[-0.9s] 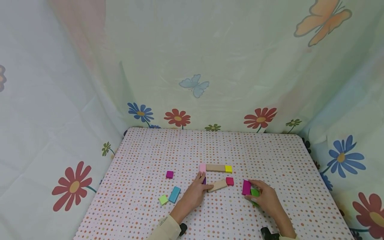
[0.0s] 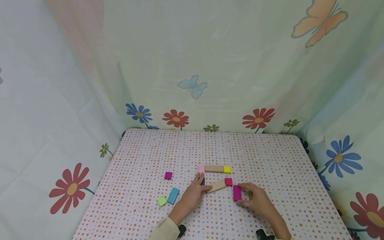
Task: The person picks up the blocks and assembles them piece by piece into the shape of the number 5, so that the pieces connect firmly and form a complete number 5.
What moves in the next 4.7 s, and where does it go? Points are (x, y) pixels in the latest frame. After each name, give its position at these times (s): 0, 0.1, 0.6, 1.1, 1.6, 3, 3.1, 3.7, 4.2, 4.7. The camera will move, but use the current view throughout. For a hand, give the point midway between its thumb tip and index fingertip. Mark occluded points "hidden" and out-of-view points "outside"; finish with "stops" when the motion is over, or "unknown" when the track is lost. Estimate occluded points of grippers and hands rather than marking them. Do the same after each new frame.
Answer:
right hand: (245, 194) (245, 195) (243, 197) (242, 199) (241, 198) (241, 197) (241, 197) (255, 195) (259, 199) (260, 199)

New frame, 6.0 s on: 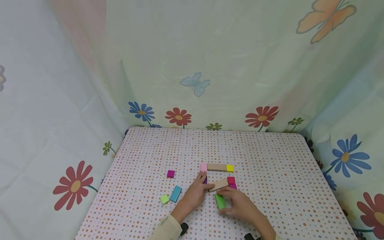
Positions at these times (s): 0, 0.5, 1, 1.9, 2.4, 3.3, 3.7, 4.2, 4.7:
left hand: (218, 186) (218, 186) (218, 186) (218, 187) (219, 185) (228, 198) (227, 202) (224, 204) (223, 204)
right hand: (225, 203) (223, 206) (224, 202) (241, 185) stops

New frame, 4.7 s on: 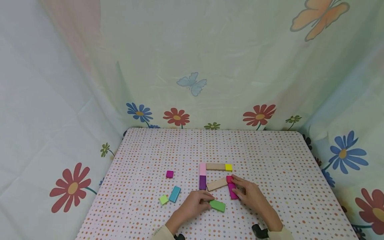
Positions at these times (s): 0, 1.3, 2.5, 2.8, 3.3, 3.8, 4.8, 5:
green rectangular block: (217, 205) (226, 209) (230, 207) stops
left hand: (222, 203) (231, 211) (237, 212) (237, 212) (238, 212) (238, 212) (201, 187) (195, 185)

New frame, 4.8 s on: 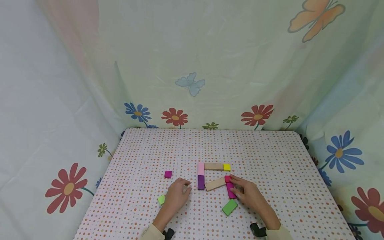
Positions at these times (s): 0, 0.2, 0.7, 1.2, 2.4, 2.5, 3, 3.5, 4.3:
blue rectangular block: (174, 193) (174, 193) (174, 193) (174, 193) (192, 196) (194, 198) (205, 208) stops
left hand: (199, 186) (193, 185) (189, 188) (183, 192) (201, 198) (205, 200) (216, 210) (215, 212) (212, 212)

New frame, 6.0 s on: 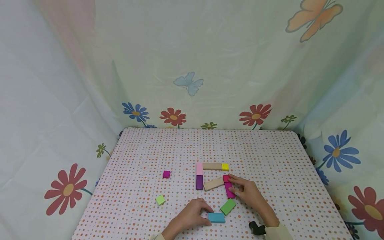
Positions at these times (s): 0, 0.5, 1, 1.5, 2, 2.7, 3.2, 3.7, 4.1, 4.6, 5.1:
small magenta square block: (167, 174) (167, 174) (167, 174) (167, 174) (166, 174) (171, 175) (188, 196) (197, 214) (199, 215) (199, 211) (202, 213)
left hand: (221, 218) (221, 219) (204, 193) (177, 172) (175, 175) (179, 175) (197, 197) (206, 216) (208, 217) (208, 213) (212, 217)

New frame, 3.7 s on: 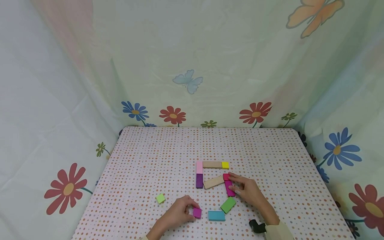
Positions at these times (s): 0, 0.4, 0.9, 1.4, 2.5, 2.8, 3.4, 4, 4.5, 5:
small lime green square block: (161, 198) (161, 198) (161, 198) (161, 198) (161, 198) (161, 198) (160, 197) (164, 196) (186, 203) (191, 205)
left hand: (207, 215) (208, 215) (209, 211) (212, 215) (211, 213) (194, 199) (175, 198) (176, 197) (198, 205) (201, 206)

